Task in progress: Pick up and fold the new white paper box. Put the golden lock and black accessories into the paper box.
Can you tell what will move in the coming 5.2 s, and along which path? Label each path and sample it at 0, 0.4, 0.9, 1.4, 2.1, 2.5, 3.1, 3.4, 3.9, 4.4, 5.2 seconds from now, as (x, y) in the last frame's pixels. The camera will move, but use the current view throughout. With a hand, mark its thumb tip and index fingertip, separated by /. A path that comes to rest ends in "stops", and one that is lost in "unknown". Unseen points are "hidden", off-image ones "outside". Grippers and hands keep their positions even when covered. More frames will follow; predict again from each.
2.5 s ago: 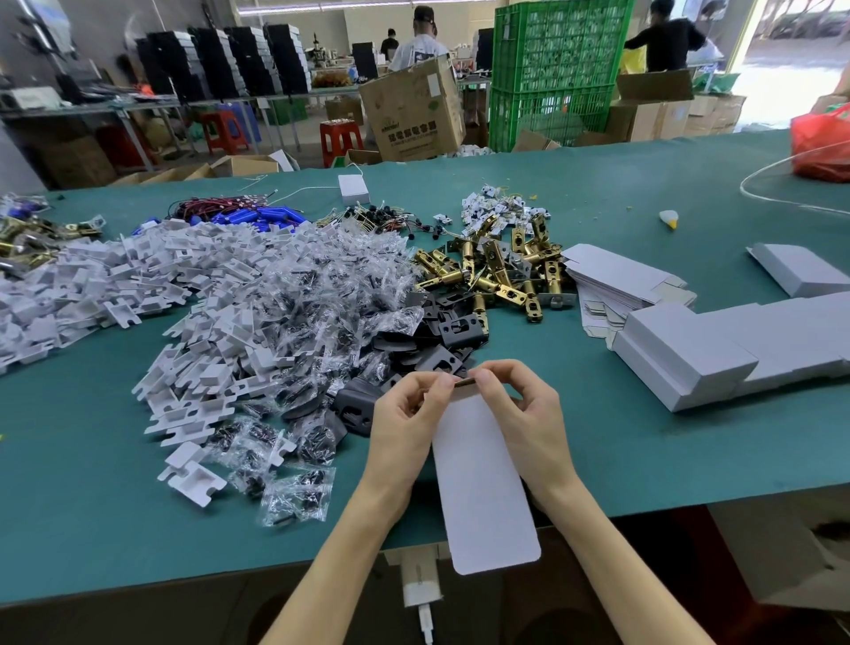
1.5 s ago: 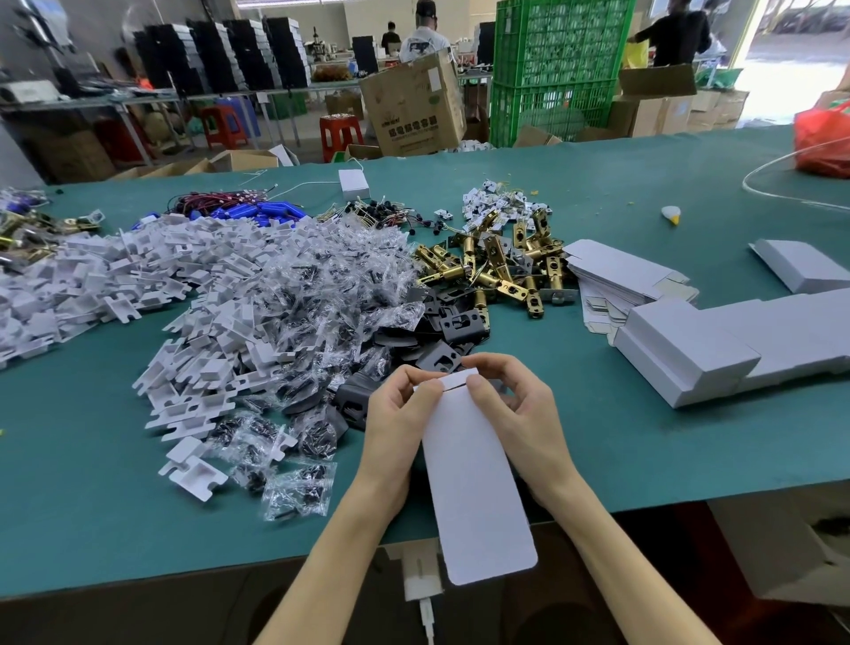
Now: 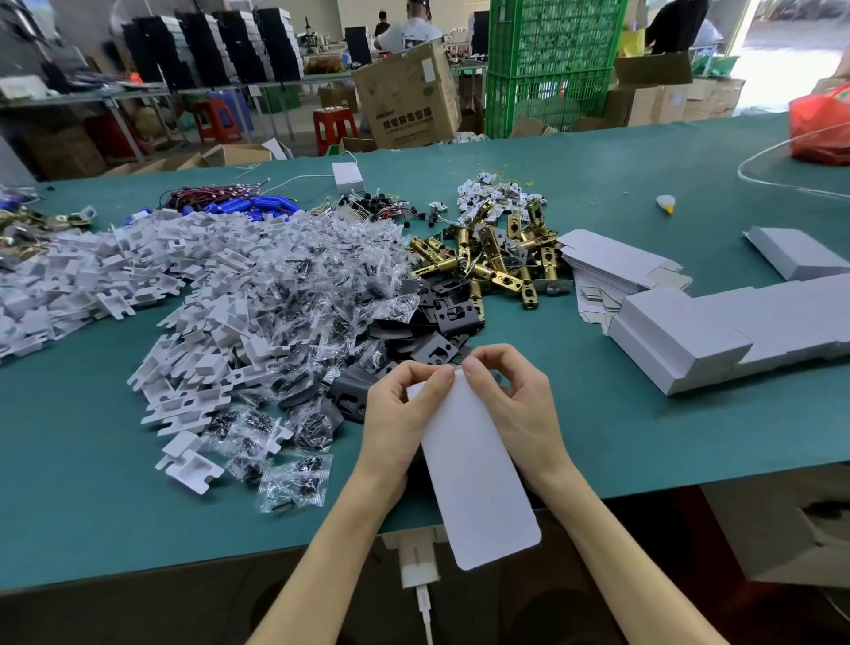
white paper box: (475, 465) (476, 450) (480, 455) (483, 422) (446, 336) (443, 340) (449, 344) (448, 344) (453, 347) (471, 330) (451, 346)
left hand: (452, 370)/(452, 381) (455, 372)/(455, 364) (451, 373)/(455, 371) (469, 392)/(459, 339) (447, 358)/(442, 351) (438, 360)/(440, 352) (436, 363)/(440, 358) (435, 364)/(437, 357) (441, 366)/(442, 359) (445, 370)/(445, 366) (439, 358)/(439, 351)
right hand: (467, 361)/(466, 368) (489, 351)/(486, 364) (485, 353)/(482, 368) (510, 347)/(498, 370) (492, 345)/(478, 360) (490, 344)/(491, 340) (272, 426)/(276, 398) (279, 426)/(272, 415) (284, 422)/(284, 395) (377, 292)/(374, 269) (508, 286)/(519, 281)

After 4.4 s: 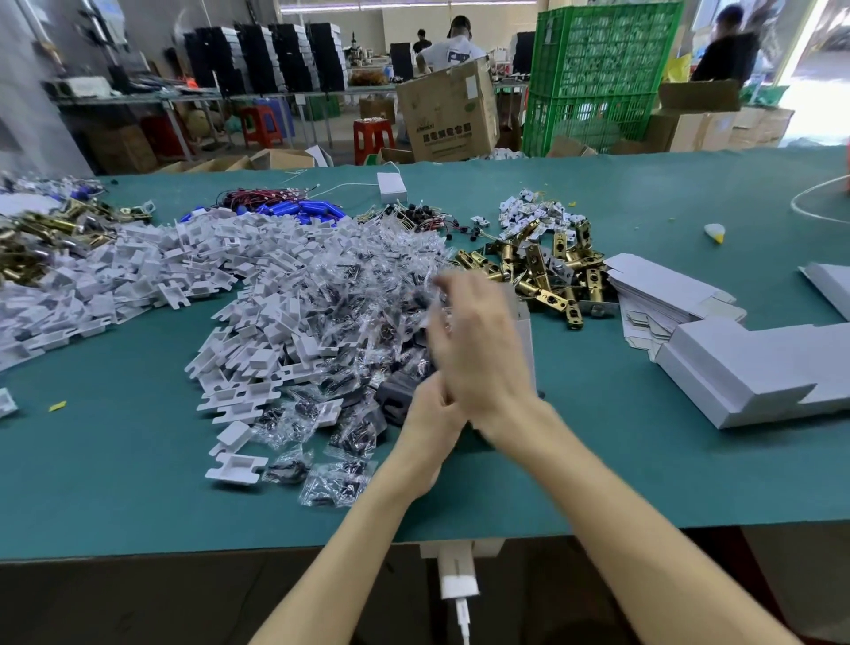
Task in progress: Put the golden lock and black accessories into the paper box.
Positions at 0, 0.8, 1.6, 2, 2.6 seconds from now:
white paper box: (522, 346) (501, 361) (517, 368) (520, 374) (518, 383)
golden lock latch: hidden hidden (568, 248) (535, 315) hidden
left hand: (493, 383)/(493, 380) (489, 371)/(487, 364) (505, 392)/(505, 366) (509, 392)/(507, 366) (510, 397)/(507, 372)
right hand: (437, 302)/(435, 280) (555, 305)/(566, 300) (615, 191)/(610, 198) (544, 273)/(543, 275) (490, 324)/(506, 336)

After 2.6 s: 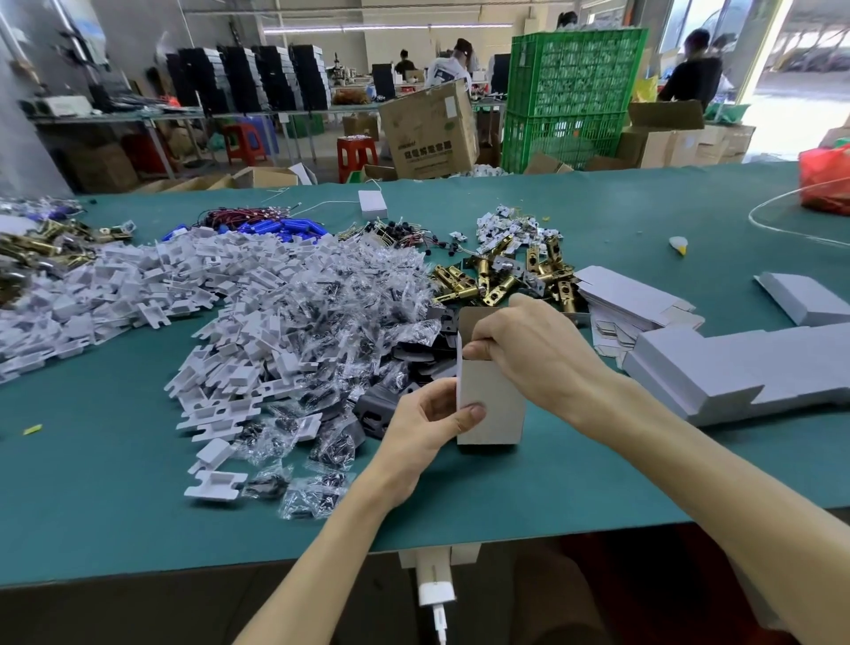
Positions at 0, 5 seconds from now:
white paper box: (490, 392) (507, 369)
right hand: (460, 337)/(477, 348) (408, 343)/(402, 332)

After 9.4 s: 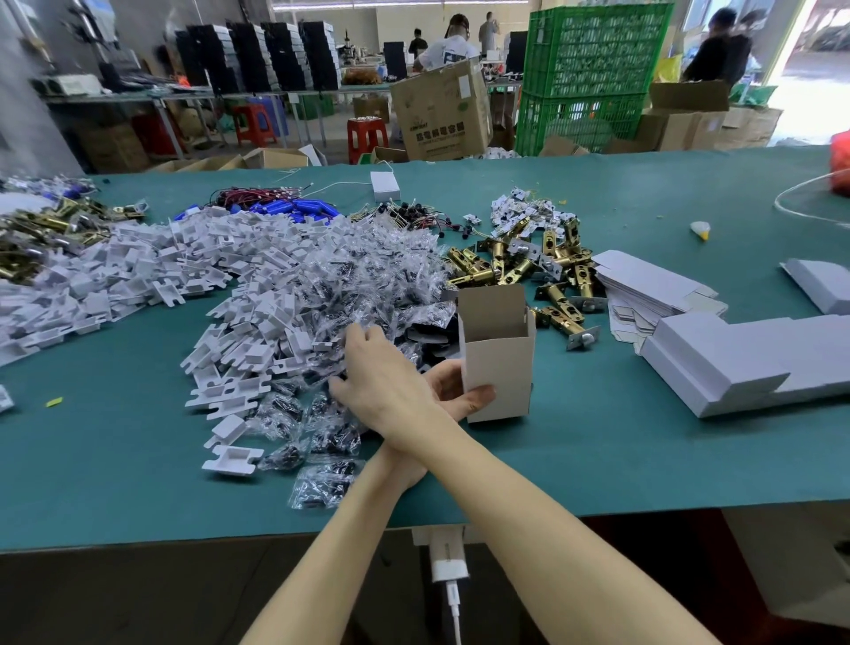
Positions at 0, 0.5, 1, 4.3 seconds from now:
right hand: (338, 370)/(347, 348) (364, 374)/(364, 373) (404, 316)/(396, 304) (405, 292)/(399, 285)

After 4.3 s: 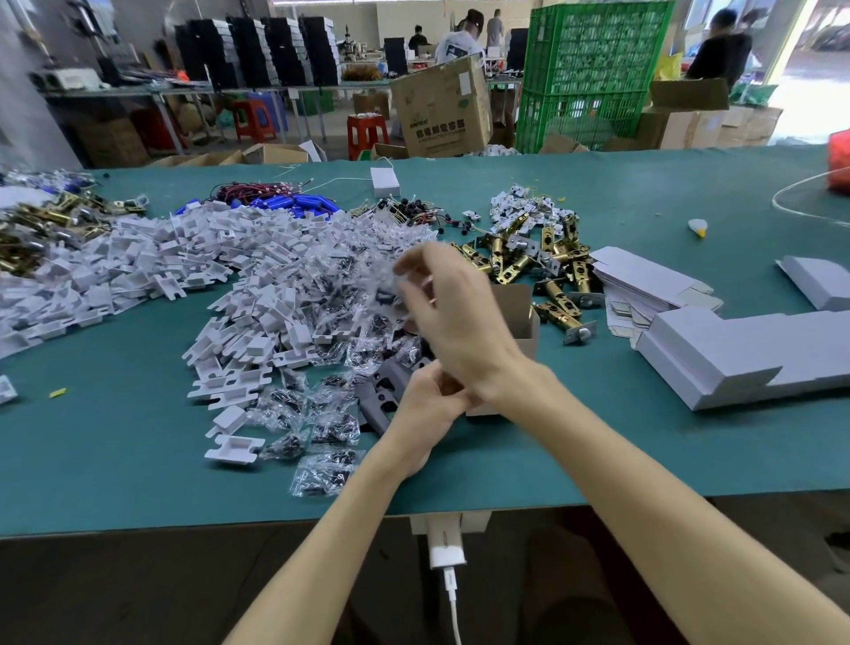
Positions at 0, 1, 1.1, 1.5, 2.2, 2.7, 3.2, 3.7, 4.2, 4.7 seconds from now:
white paper box: (515, 343) (495, 363) (496, 364) (497, 366) (495, 368) (490, 360) (495, 365) stops
small clear bag of black screws: (396, 286) (490, 320) (493, 321) (505, 324) hidden hidden hidden hidden hidden hidden
left hand: (488, 389)/(489, 368) (492, 378)/(487, 354) (493, 379)/(489, 353) (491, 382)/(489, 355) (491, 383)/(488, 360) (485, 370)/(458, 324) (482, 379)/(466, 321) (478, 379)/(472, 319) (476, 380)/(476, 324) (480, 381)/(477, 324)
right hand: (405, 284)/(399, 277) (501, 319)/(499, 317) (498, 317)/(493, 310) (527, 308)/(502, 309) (500, 329)/(489, 332) (511, 346)/(506, 331) (509, 345)/(504, 345) (512, 353)/(508, 339) (530, 350)/(540, 317) (532, 342)/(531, 325)

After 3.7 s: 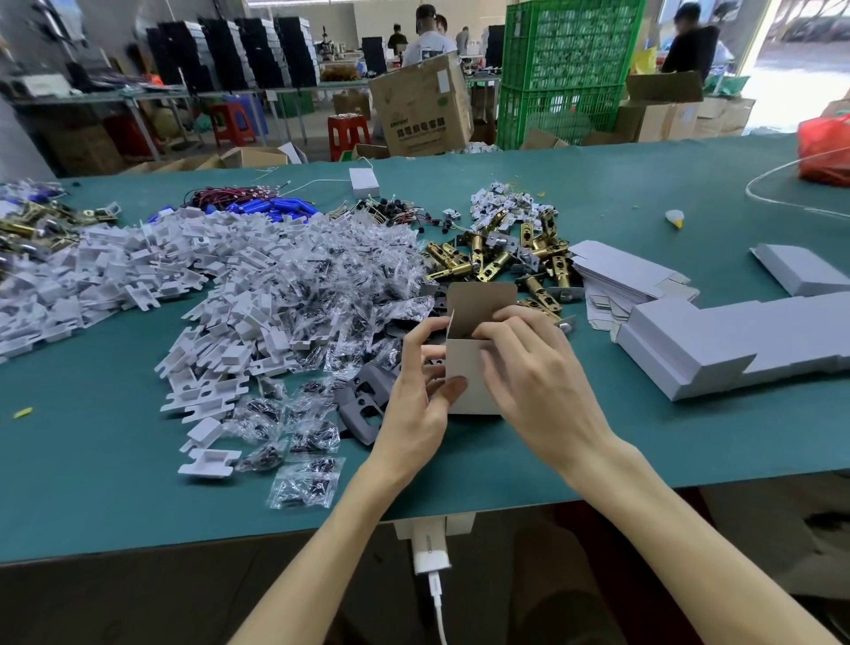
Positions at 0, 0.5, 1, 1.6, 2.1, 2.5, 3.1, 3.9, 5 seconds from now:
left hand: (458, 379)/(448, 319) (456, 381)/(453, 324) (460, 381)/(454, 324) (454, 342)/(453, 319) (458, 307)/(447, 266) (455, 318)/(465, 308) (450, 311)/(470, 313) (464, 317)/(471, 318) (464, 328)/(470, 317)
right hand: (490, 351)/(485, 338) (508, 348)/(516, 314) (509, 340)/(507, 323) (493, 346)/(494, 336) (495, 336)/(497, 325) (493, 340)/(511, 312) (493, 343)/(497, 317) (501, 313)/(494, 319) (492, 344)/(490, 313)

